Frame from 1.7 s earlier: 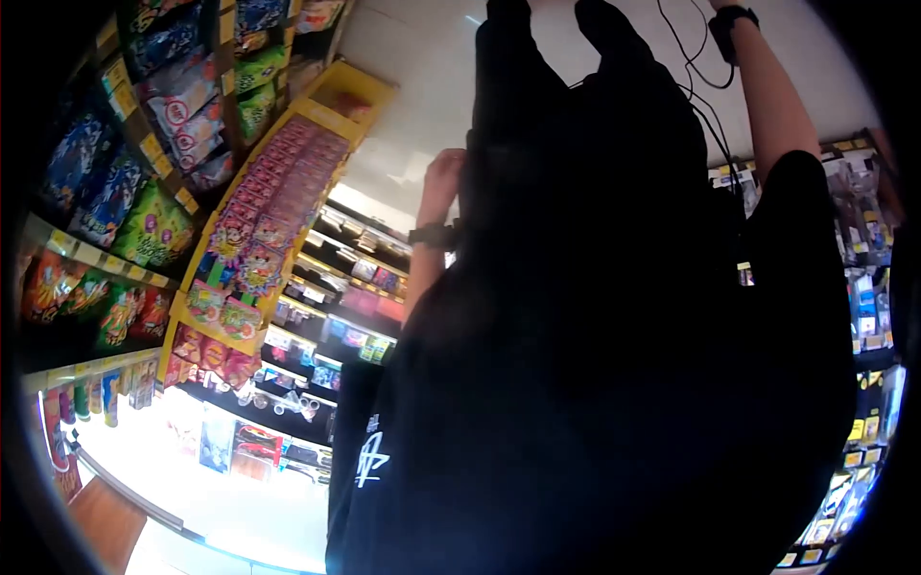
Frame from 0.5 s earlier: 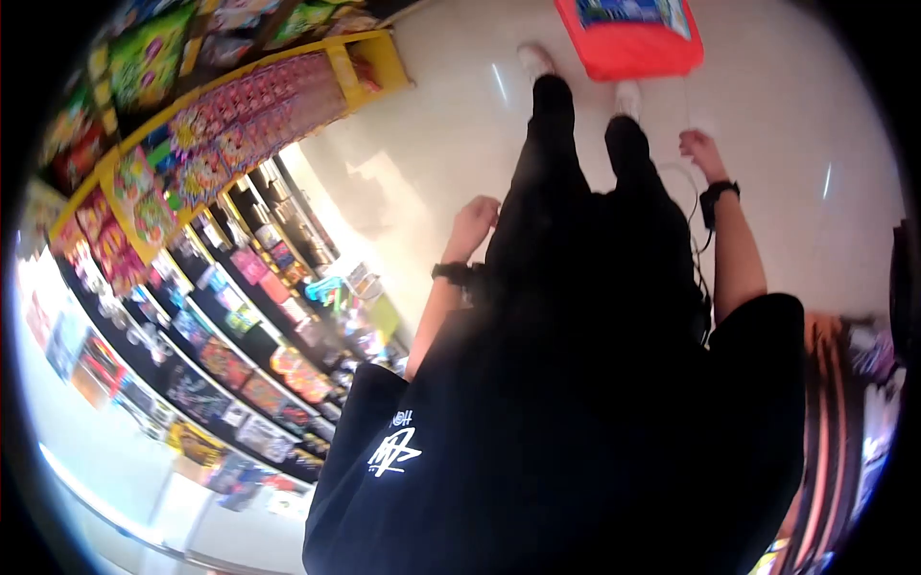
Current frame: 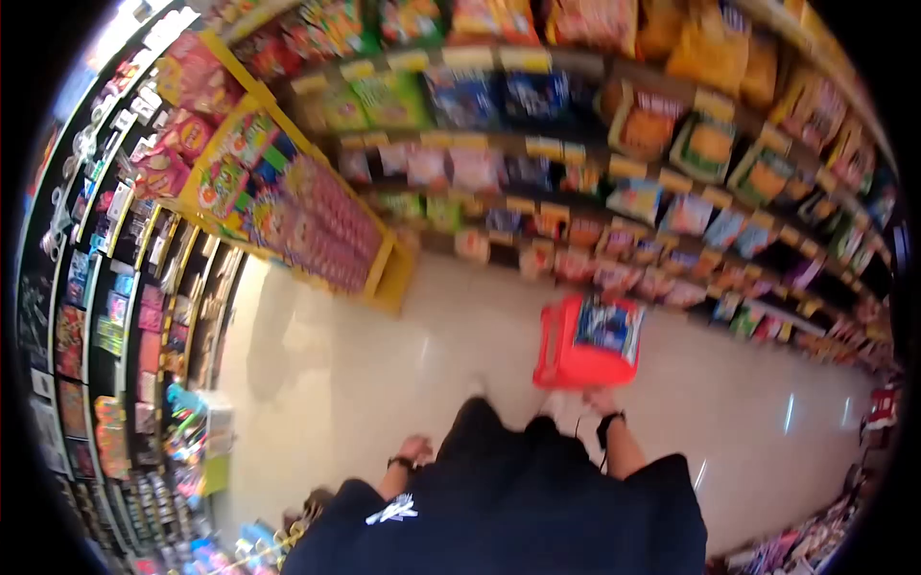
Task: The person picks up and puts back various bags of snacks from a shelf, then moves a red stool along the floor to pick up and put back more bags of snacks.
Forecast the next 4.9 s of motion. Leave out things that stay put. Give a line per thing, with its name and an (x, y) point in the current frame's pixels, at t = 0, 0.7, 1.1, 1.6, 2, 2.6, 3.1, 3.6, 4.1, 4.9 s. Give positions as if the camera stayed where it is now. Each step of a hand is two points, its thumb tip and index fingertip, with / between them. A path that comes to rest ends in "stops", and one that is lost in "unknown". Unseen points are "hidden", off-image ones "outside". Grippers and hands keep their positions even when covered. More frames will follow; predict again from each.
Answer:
blue and white snack bag: (463, 95) (463, 95) (463, 95) (463, 95) (468, 98) (444, 108) (432, 212) (530, 292) (572, 376) (613, 324)
left hand: (428, 439)/(432, 444) (371, 327)/(378, 327) (376, 262)/(383, 263) (380, 228)/(387, 228) (373, 174)/(378, 171) (387, 133)/(392, 110) (397, 231)/(416, 212) (451, 297)/(465, 281) (523, 348)/(529, 347) (589, 296)/(589, 291)
right hand: (584, 391)/(585, 393) (527, 274)/(528, 269) (485, 111)/(502, 92) (478, 62)/(489, 53) (490, 73)/(501, 62) (454, 109)/(455, 105) (439, 171)/(446, 173) (586, 295)/(589, 298) (625, 403)/(625, 400) (639, 350)/(644, 355)

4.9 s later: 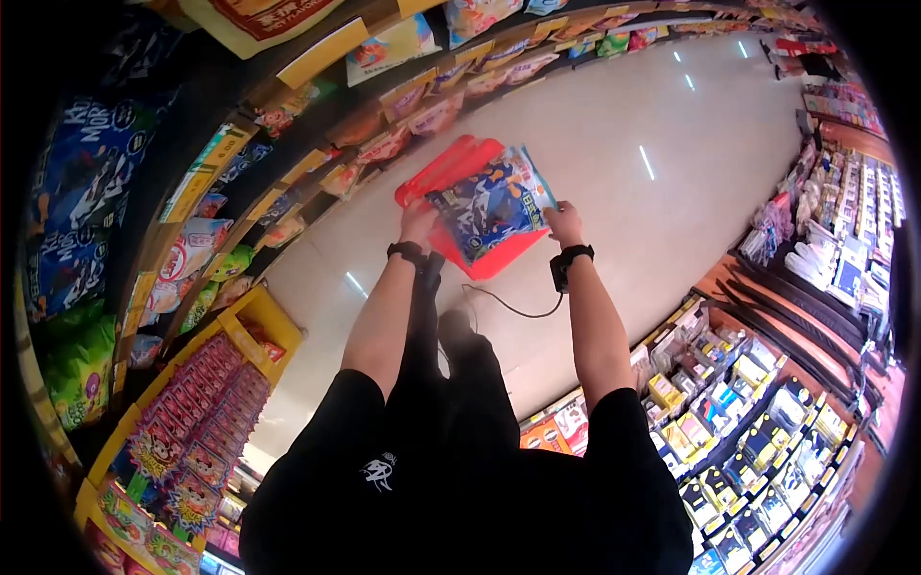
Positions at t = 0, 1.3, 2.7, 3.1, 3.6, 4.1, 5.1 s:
blue and white snack bag: (86, 161) (86, 161) (115, 177) (97, 230) (75, 314) (193, 369) (462, 410)
left hand: (437, 210)/(431, 198) (255, 397)/(254, 387) (121, 249)/(118, 242) (91, 309)/(95, 301) (77, 381)/(80, 365) (148, 412)/(148, 387) (358, 373)/(380, 351)
right hand: (546, 212)/(554, 205) (432, 346)/(429, 330) (79, 153)/(110, 85) (77, 192)/(126, 141) (107, 269)/(135, 223) (255, 364)/(235, 338) (567, 422)/(558, 411)

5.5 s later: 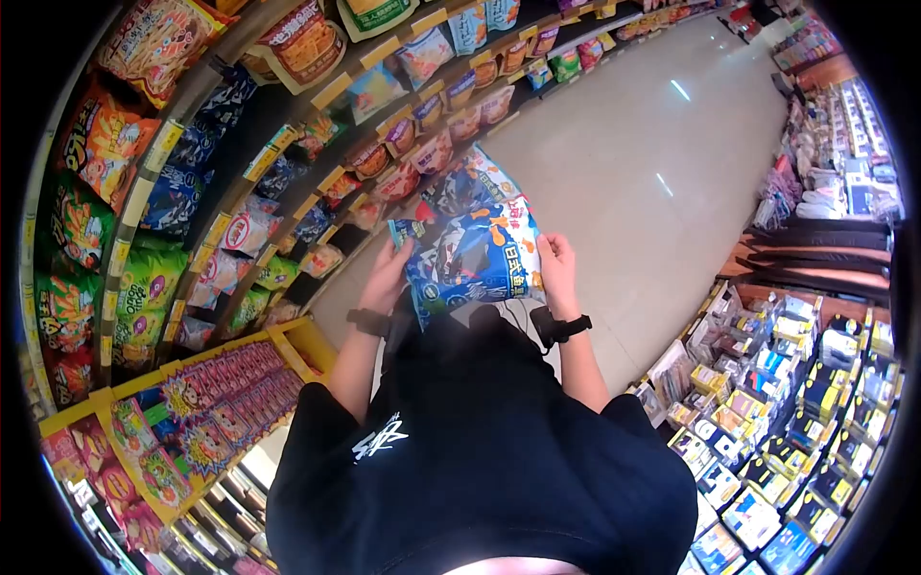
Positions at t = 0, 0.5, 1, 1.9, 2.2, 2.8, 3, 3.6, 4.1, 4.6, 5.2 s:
blue and white snack bag: (469, 259) (439, 242) (398, 233) (378, 358) (344, 357) (248, 372) (246, 375) (228, 342) (220, 237) (192, 219) (186, 214)
left hand: (409, 239)/(416, 231) (370, 219)/(382, 213) (328, 219)/(337, 204) (316, 379)/(315, 359) (287, 379)/(284, 360) (220, 400)/(215, 386) (217, 404)/(212, 385) (191, 362)/(191, 349) (191, 299)/(197, 277) (205, 263)/(201, 259) (203, 250)/(209, 246)
right hand: (540, 237)/(535, 240) (501, 195)/(500, 188) (452, 177)/(454, 172) (416, 304)/(415, 280) (370, 313)/(373, 294) (239, 338)/(237, 322) (241, 338)/(238, 318) (206, 284)/(196, 259) (221, 243)/(234, 222) (190, 225)/(195, 192) (167, 222)/(167, 183)

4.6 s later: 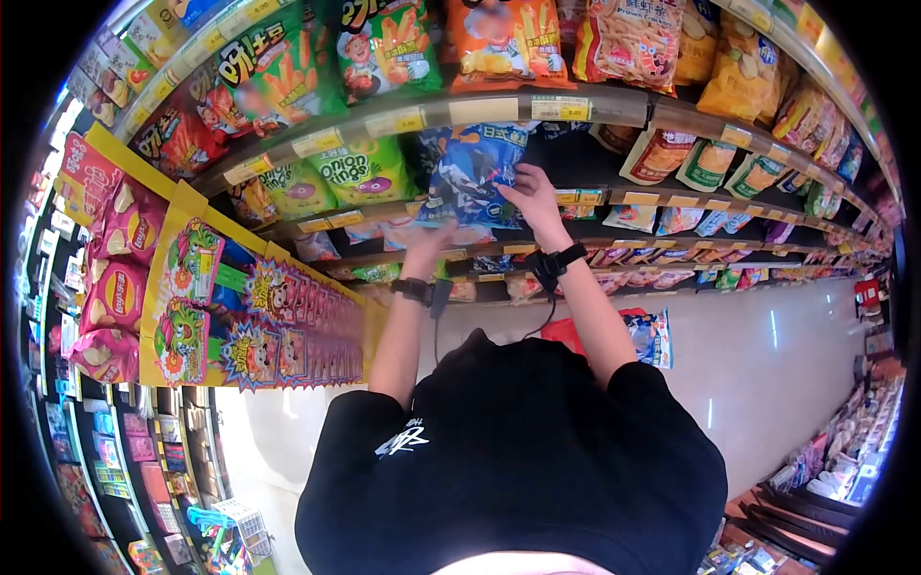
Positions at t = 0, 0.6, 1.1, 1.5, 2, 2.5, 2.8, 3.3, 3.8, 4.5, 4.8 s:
blue and white snack bag: (646, 339) (646, 339) (646, 339) (646, 339) (646, 339) (646, 339) (646, 339) (646, 339) (642, 340) (613, 261) (579, 201)
blue and white snack bag: (473, 175) (470, 164) (466, 155) stops
left hand: (454, 223)/(450, 215) (458, 210)/(462, 212) (431, 192)/(435, 188) (419, 199)/(423, 192) (426, 206)/(429, 194) (436, 202)/(434, 190) (463, 241)/(466, 238) (462, 314)/(462, 312) (608, 330)/(608, 318) (551, 303)/(554, 291) (526, 257)/(527, 252)
right hand: (502, 189)/(521, 167) (485, 161)/(507, 129) (478, 148)/(492, 121) (473, 150)/(487, 125) (500, 177)/(536, 151) (567, 351)/(575, 342) (632, 381)/(631, 376) (665, 355)/(659, 365) (679, 350)/(674, 351) (676, 220)/(677, 216) (627, 149)/(623, 144)

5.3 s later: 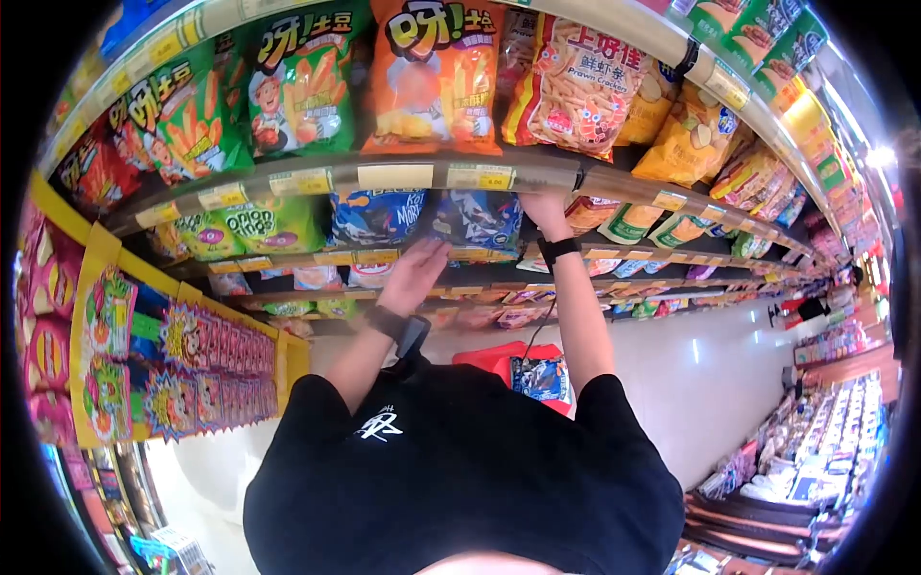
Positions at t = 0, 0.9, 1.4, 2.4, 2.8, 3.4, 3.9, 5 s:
blue and white snack bag: (538, 378) (538, 378) (538, 378) (538, 381) (541, 374) (487, 236) (477, 209) (480, 212)
blue and white snack bag: (479, 218) (464, 205) (486, 199) (486, 199) (486, 199) hidden hidden hidden
left hand: (426, 253)/(434, 240) (433, 234)/(443, 228) (465, 339)/(464, 342) (517, 378)/(524, 372) (498, 376)/(510, 368) (458, 297)/(445, 281) (469, 240)/(441, 227) (452, 242)/(435, 227)
right hand: (517, 184)/(520, 173) (497, 205)/(508, 183) (598, 355)/(595, 355) (566, 394)/(556, 391) (580, 385)/(575, 378) (546, 198)/(542, 199) (533, 176)/(536, 160) (499, 216)/(528, 186)

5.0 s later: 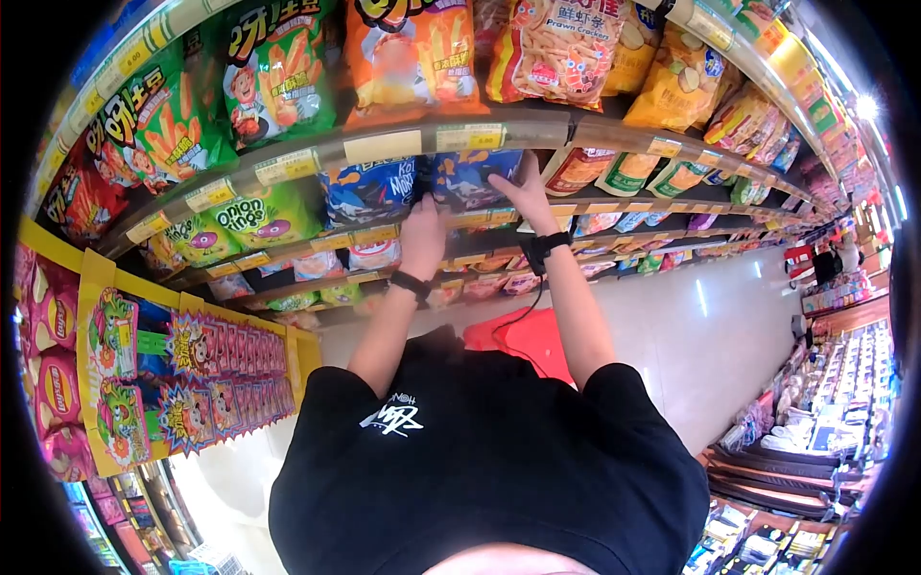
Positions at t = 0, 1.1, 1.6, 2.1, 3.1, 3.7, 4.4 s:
left hand: (448, 209)/(429, 196) (401, 350)/(398, 354) (392, 367)/(392, 371) (388, 422)/(388, 421) (493, 387)/(488, 385) (421, 396)/(421, 396) (437, 395)/(435, 395)
right hand: (494, 176)/(519, 145) (568, 314)/(573, 309) (648, 449)/(646, 445) (621, 502)/(621, 498) (607, 519)/(605, 516) (622, 499)/(619, 497) (600, 516)/(599, 513)

